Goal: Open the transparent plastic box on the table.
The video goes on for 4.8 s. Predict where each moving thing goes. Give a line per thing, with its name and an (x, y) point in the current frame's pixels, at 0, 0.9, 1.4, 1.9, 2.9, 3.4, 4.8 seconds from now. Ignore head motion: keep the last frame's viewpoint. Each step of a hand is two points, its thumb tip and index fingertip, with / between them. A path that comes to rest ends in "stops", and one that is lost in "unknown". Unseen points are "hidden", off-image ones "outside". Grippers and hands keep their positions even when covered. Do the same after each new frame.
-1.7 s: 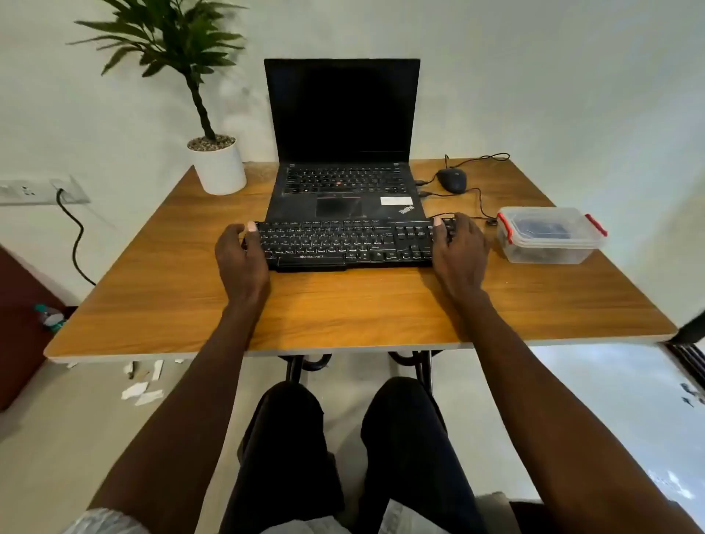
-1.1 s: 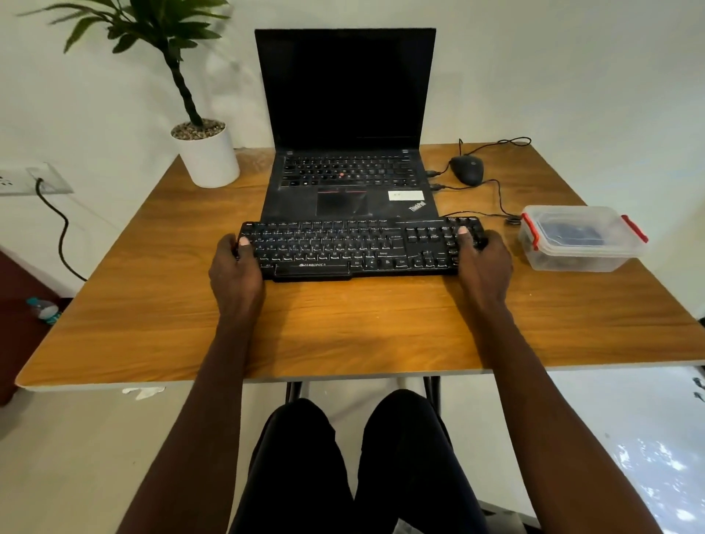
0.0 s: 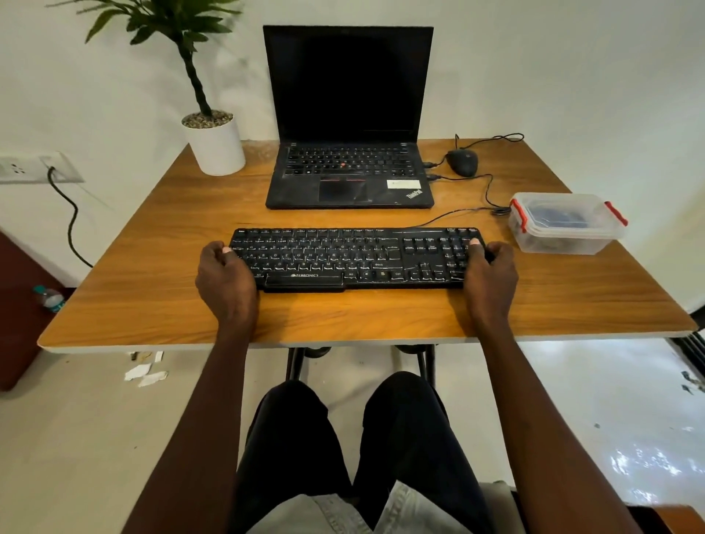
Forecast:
clear plastic box with red latches: (564, 232) (564, 232) (564, 233) (559, 250) (565, 253) (573, 255) (562, 247)
clear plastic lid: (565, 214) (565, 214) (561, 215) (550, 232) (552, 234) (570, 233) (529, 190)
left hand: (221, 250)/(217, 241) (519, 181)/(507, 174) (534, 198)/(519, 195) (511, 227)/(524, 222) (504, 224)/(500, 215) (582, 264)/(565, 198) (533, 146)/(528, 190)
right hand: (478, 242)/(482, 244) (631, 194)/(622, 194) (612, 202)/(597, 224) (604, 218)/(597, 235) (599, 253)/(604, 256) (636, 226)/(606, 235) (634, 214)/(602, 228)

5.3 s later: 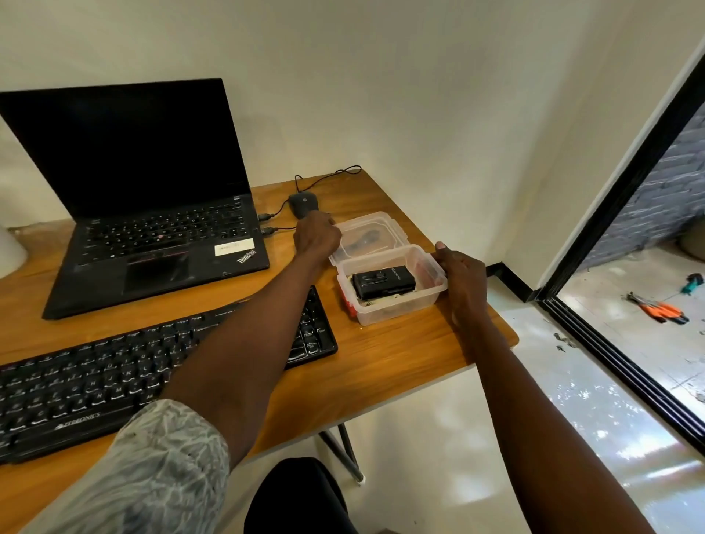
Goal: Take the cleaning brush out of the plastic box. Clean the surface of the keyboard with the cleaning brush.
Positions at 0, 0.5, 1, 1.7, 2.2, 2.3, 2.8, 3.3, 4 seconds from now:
clear plastic lid: (368, 237) (372, 239) (354, 244) stops
black cleaning brush: (383, 283) (383, 283) (374, 285) (373, 246) (229, 337) (220, 351) (208, 364) (131, 324) outside
left hand: (335, 234)/(336, 231) (342, 222)/(339, 219) (341, 269)/(343, 258) (315, 244)/(311, 242) (180, 314)/(184, 314) (160, 329)/(167, 327) (138, 342)/(147, 333) outside/(3, 326) outside
right hand: (440, 246)/(427, 259) (441, 249)/(434, 250) (372, 280)/(372, 265) (356, 240)/(372, 229) (214, 331)/(210, 315) (203, 343)/(203, 325) (188, 345)/(193, 344) (133, 346)/(149, 310) outside

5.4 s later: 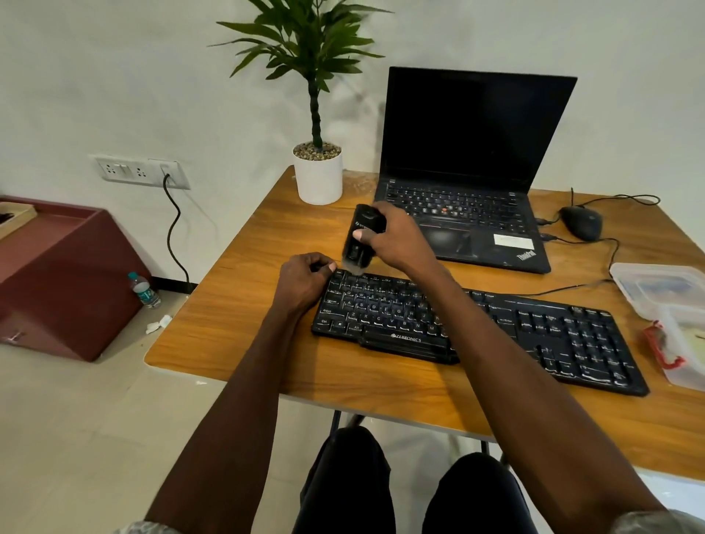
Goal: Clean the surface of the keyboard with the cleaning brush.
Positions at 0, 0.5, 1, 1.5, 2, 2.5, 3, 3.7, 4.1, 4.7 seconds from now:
black cleaning brush: (362, 237) (379, 237) (391, 239) (397, 242) (401, 246) (403, 246) (373, 245) (370, 244) (387, 242) (410, 253)
right hand: (358, 233)/(366, 211) (373, 233)/(381, 210) (381, 236)/(389, 212) (389, 237)/(397, 214) (395, 241)/(401, 217) (396, 242)/(404, 216) (367, 241)/(373, 211) (365, 242)/(372, 214) (382, 240)/(388, 214) (406, 248)/(412, 223)

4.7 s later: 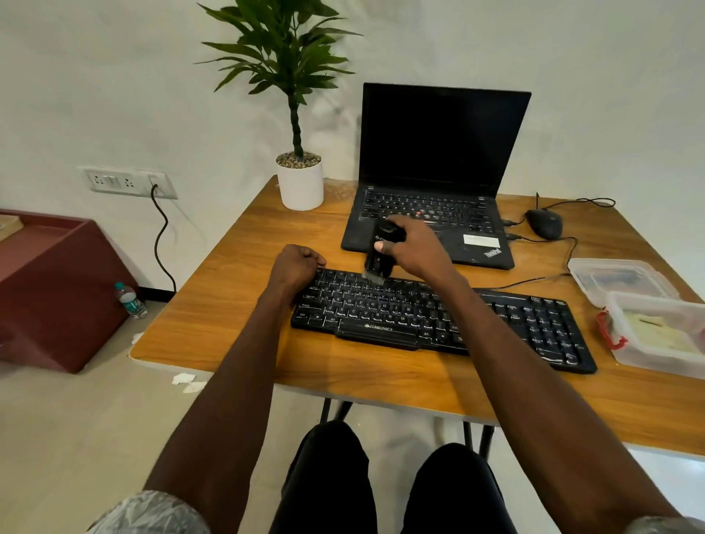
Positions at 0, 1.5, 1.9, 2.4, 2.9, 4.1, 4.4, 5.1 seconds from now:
black cleaning brush: (382, 250) (413, 245) (411, 252) (431, 247) (441, 256) (464, 257) (472, 258) (493, 258)
left hand: (305, 265)/(325, 268) (375, 275)/(365, 273) (376, 274)/(362, 270) (372, 273)/(363, 271) (407, 275)/(391, 273) (413, 279)/(400, 278) stops
right hand: (378, 245)/(384, 222) (406, 241)/(414, 217) (410, 246)/(414, 223) (426, 244)/(433, 220) (436, 250)/(443, 228) (460, 250)/(469, 226) (467, 252)/(478, 227) (487, 254)/(498, 229)

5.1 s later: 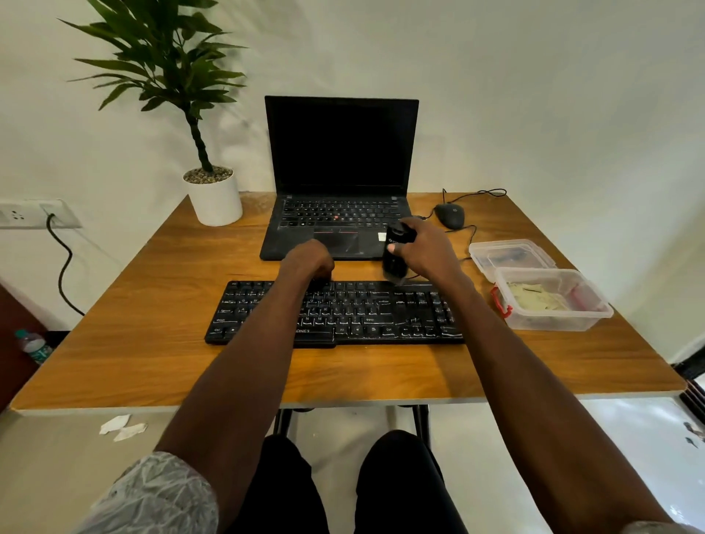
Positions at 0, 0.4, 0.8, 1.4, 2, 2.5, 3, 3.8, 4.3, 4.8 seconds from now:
black cleaning brush: (397, 251) (385, 257) (408, 251) (422, 253) (421, 256) (397, 258) (398, 260) (413, 257) (439, 261) (459, 256)
left hand: (326, 280)/(319, 277) (336, 280)/(321, 276) (365, 276)/(356, 280) (385, 283)/(366, 275) (385, 284)/(358, 272) (381, 283)/(360, 273) (383, 285)/(361, 275) (384, 286)/(360, 281) (382, 287)/(363, 284) (383, 284)/(362, 279)
right hand: (390, 247)/(398, 224) (379, 251)/(386, 229) (400, 245)/(407, 223) (413, 247)/(421, 226) (411, 248)/(420, 235) (394, 269)/(394, 246) (398, 270)/(394, 250) (408, 264)/(414, 244) (430, 261)/(443, 249) (450, 255)/(463, 241)

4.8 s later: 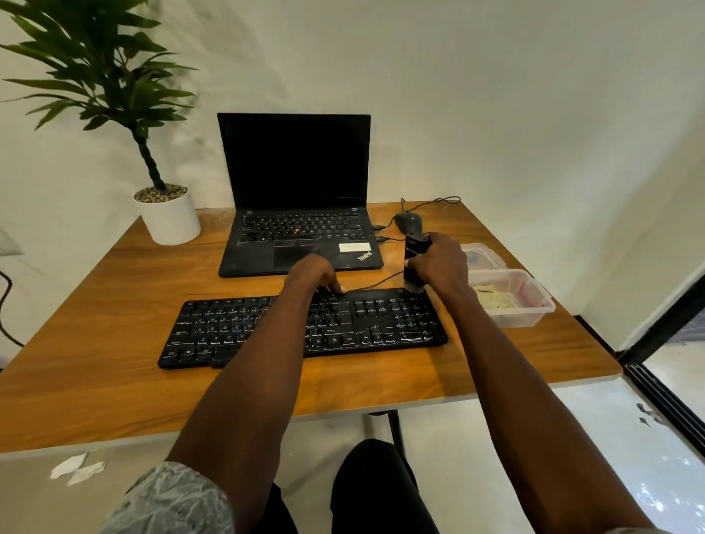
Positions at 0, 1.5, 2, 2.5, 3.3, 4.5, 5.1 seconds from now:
black cleaning brush: (415, 262) (414, 265) (402, 269) (409, 268) (402, 272) (419, 269) (384, 271)
left hand: (344, 293)/(324, 290) (379, 292)/(354, 278) (381, 292)/(353, 279) (380, 291)/(353, 278) (379, 290)/(353, 279) (383, 289)/(348, 277) (368, 283)/(349, 280)
right hand: (406, 262)/(418, 248) (406, 270)/(416, 260) (397, 276)/(407, 266) (400, 272)/(413, 262) (394, 280)/(402, 266) (414, 277)/(418, 261) (384, 285)/(383, 269)

